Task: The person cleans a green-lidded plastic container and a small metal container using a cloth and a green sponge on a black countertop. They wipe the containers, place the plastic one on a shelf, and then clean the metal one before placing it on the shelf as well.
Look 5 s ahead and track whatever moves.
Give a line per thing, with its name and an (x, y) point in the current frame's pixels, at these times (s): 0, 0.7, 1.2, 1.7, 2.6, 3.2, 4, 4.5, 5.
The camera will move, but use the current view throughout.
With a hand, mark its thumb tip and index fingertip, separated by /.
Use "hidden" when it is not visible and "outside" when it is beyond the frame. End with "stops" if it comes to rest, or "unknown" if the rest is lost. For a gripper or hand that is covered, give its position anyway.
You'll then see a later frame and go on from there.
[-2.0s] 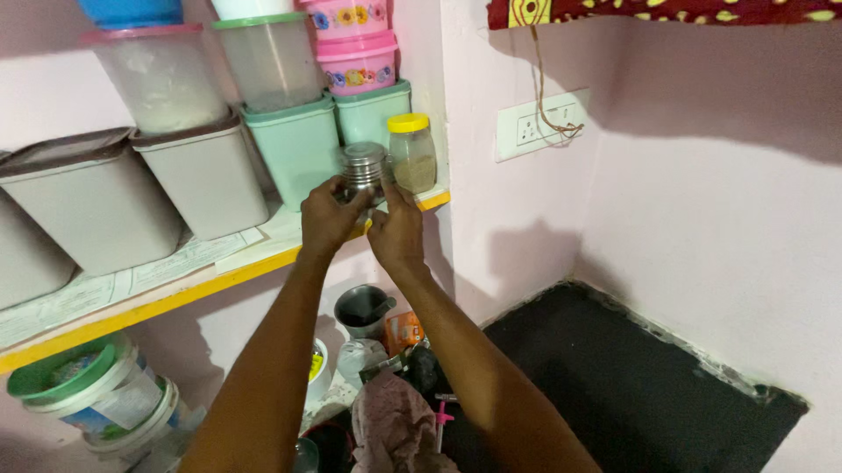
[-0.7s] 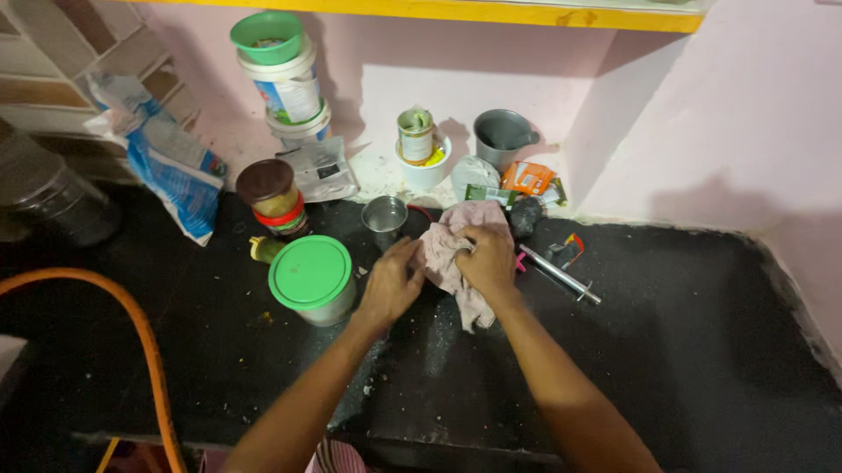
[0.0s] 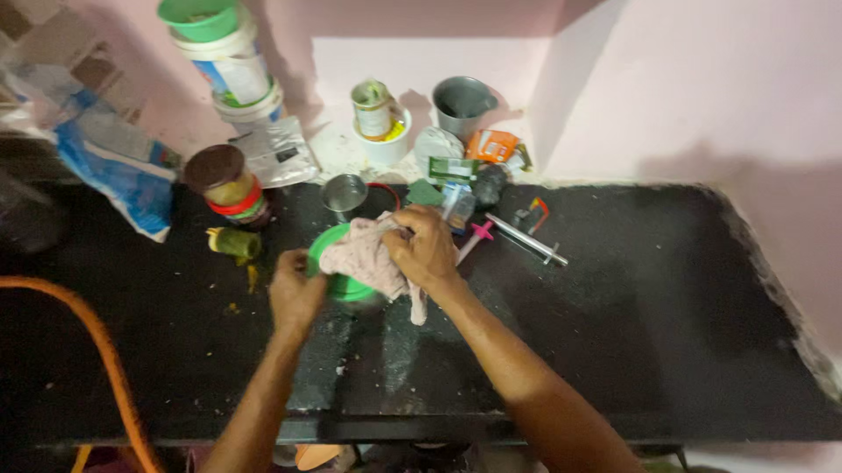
green-lidded plastic container: (339, 265) (438, 262) (452, 266) (440, 260) (427, 246) (421, 251) (421, 247) (427, 254) (416, 246)
pale pink cloth: (375, 260) (455, 274) (502, 272) (484, 263) (446, 236) (491, 248) (444, 237) (504, 257) (491, 250)
left hand: (324, 266)/(305, 251) (420, 243)/(433, 232) (426, 241)/(438, 232) (412, 237)/(421, 228) (435, 280)/(398, 208) (442, 282)/(401, 212) (446, 286)/(406, 220) (446, 285)/(406, 224) (440, 272)/(408, 220)
right hand: (390, 231)/(395, 225) (460, 252)/(458, 235) (523, 263)/(523, 246) (508, 263)/(497, 246) (460, 239)/(439, 232) (436, 221)/(427, 207) (443, 245)/(430, 254) (446, 228)/(433, 213) (423, 213)/(422, 203)

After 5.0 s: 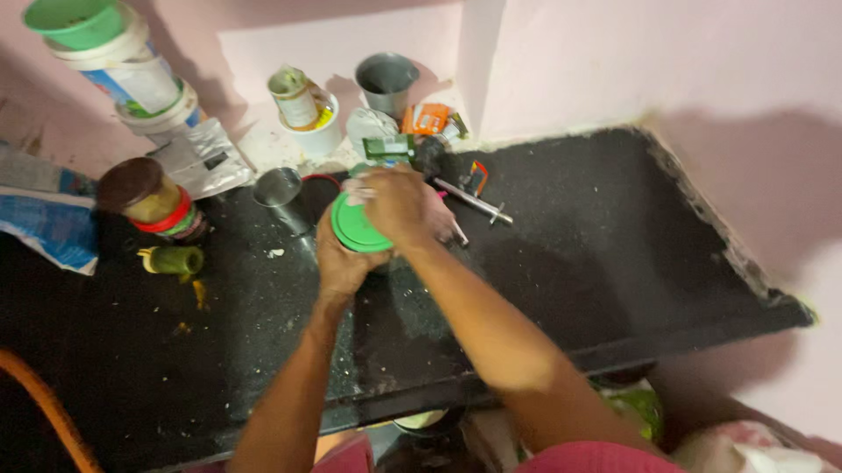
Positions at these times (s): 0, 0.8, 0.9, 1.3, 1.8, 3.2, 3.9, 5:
green-lidded plastic container: (362, 226) (357, 231) (354, 230) (351, 223) (343, 217) (355, 213) (349, 209) (357, 222)
pale pink cloth: (434, 214) (477, 258) stops
green scouring sponge: (359, 171) (359, 171) (361, 178) (360, 170) (352, 219) (332, 237) (337, 221) hidden
left hand: (390, 247)/(349, 202) (378, 264)/(322, 213) (376, 264)/(320, 213) (373, 259)/(321, 205) (366, 255)/(322, 203) (363, 253)/(328, 204) (366, 250)/(321, 204) (352, 221)/(319, 195)
right hand: (361, 191)/(359, 181) (382, 187)/(374, 172) (369, 187)/(365, 166) (363, 171)/(368, 158) (360, 253)/(336, 233) (343, 266)/(322, 243) (349, 237)/(334, 228) (368, 189)/(356, 182)

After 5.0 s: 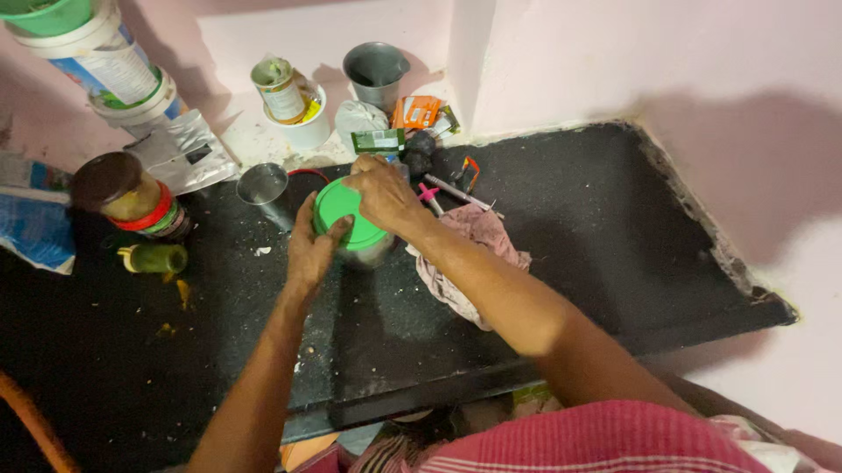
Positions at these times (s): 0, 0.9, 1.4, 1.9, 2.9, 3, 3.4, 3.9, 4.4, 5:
green-lidded plastic container: (353, 223) (349, 228) (355, 221) (367, 221) (372, 213) (382, 209) (361, 220) (370, 222) (359, 218) (389, 224)
left hand: (348, 222)/(313, 196) (343, 224)/(321, 212) (349, 217)/(325, 188) (371, 228)/(345, 199) (391, 254)/(330, 194) (388, 254)/(347, 200) (384, 255)/(339, 201) (391, 265)/(375, 193) (371, 257)/(324, 182) (387, 272)/(396, 186)
right hand: (364, 189)/(351, 183) (337, 191)/(326, 191) (374, 191)/(376, 188) (382, 205)/(384, 199) (369, 243)/(365, 236) (351, 232)/(345, 228) (371, 220)/(362, 216) (382, 239)/(365, 212) (367, 220)/(357, 192) (431, 194)/(421, 178)

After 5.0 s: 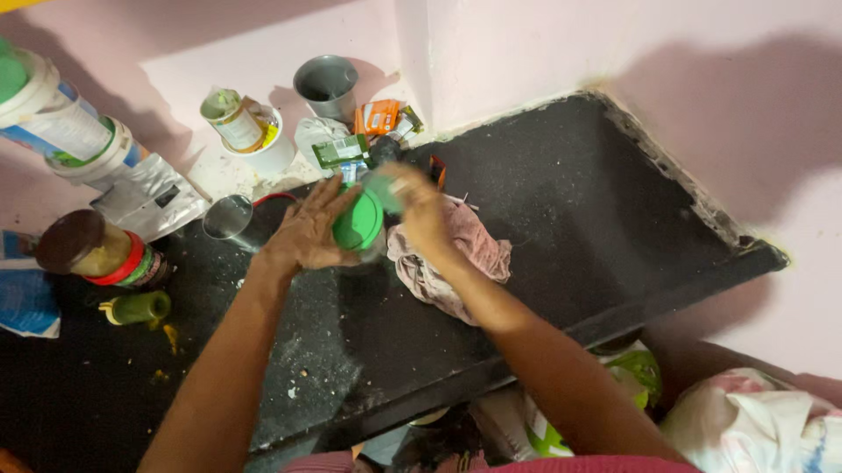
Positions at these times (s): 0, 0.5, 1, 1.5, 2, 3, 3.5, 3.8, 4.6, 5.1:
green-lidded plastic container: (355, 223) (352, 224) (325, 218) (322, 220) (330, 230) (315, 227) (312, 228) (315, 230) (318, 225) (323, 237)
green scouring sponge: (382, 191) (365, 197) hidden hidden hidden (348, 260) hidden hidden hidden (409, 204)
left hand: (360, 272)/(357, 184) (373, 251)/(351, 189) (364, 214)/(317, 182) (340, 208)/(316, 179) (353, 236)/(344, 194) (345, 239)/(320, 191) (344, 226)/(305, 182) (343, 246)/(327, 198) (350, 240)/(326, 193) (343, 273)/(325, 193)
right hand: (391, 186)/(379, 171) (378, 200)/(368, 193) (364, 230)/(355, 219) (355, 227)/(353, 213) (358, 207)/(344, 199) (357, 251)/(354, 232) (354, 236)/(350, 221) (352, 244)/(354, 226) (358, 243)/(363, 222) (426, 204)/(429, 186)

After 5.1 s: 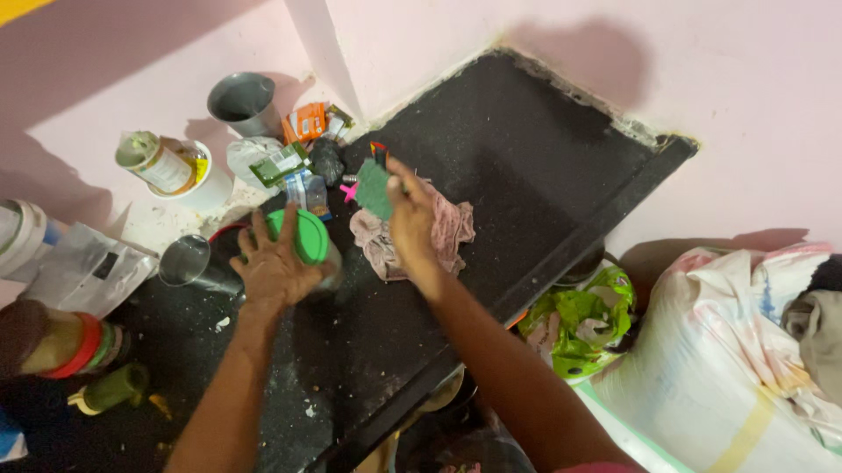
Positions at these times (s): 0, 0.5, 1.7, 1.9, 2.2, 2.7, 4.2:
green-lidded plastic container: (304, 244) (333, 240) (303, 258) (289, 245) (324, 272) (302, 242) (323, 264)
pale pink cloth: (421, 234) (421, 234) (302, 222) (324, 244) (305, 240) (354, 247) (275, 231)
green scouring sponge: (375, 189) (449, 155) (471, 172) stops
left hand: (335, 272)/(292, 202) (358, 265)/(323, 199) (344, 263)/(237, 223) (333, 265)/(224, 224) (339, 271)/(225, 231) (342, 269)/(239, 232) (313, 245)/(292, 202)
right hand: (392, 182)/(389, 165) (455, 154)/(474, 140) (299, 228)/(287, 226) (332, 250)/(313, 253) (311, 252)/(303, 254) (350, 240)/(334, 238) (287, 200)/(300, 185)

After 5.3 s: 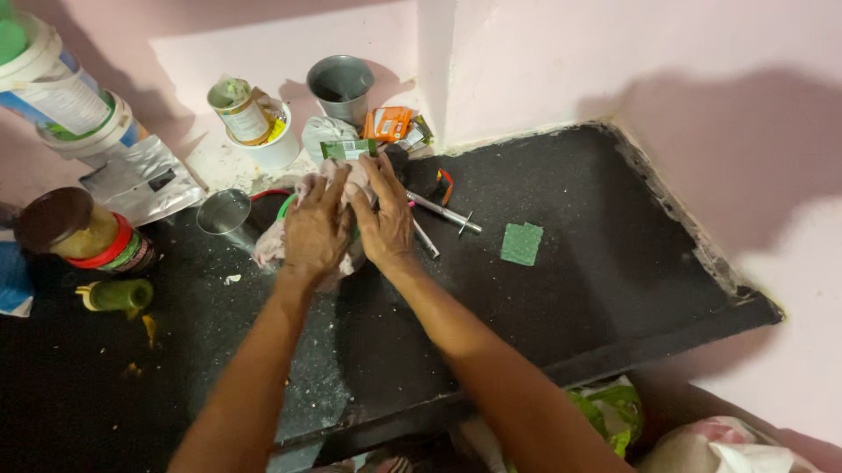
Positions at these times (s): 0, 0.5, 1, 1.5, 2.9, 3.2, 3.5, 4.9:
green-lidded plastic container: (289, 210) (282, 222) (318, 260) (306, 246) (314, 236) (303, 245) (328, 246) (344, 260)
pale pink cloth: (322, 217) (305, 231) (397, 191) (287, 262) (299, 273) (357, 252) (385, 292) (383, 275)
left hand: (348, 210)/(342, 165) (344, 219)/(307, 170) (328, 258)/(249, 196) (329, 280)/(263, 225) (336, 277)/(276, 225) (337, 279)/(280, 227) (354, 284)/(287, 226) (342, 223)/(339, 212)
right hand: (349, 190)/(362, 158) (306, 221)/(321, 179) (393, 173)/(400, 143) (277, 269)/(264, 252) (303, 276)/(302, 271) (314, 221)/(318, 213) (355, 260)/(352, 247) (369, 207)/(353, 201)

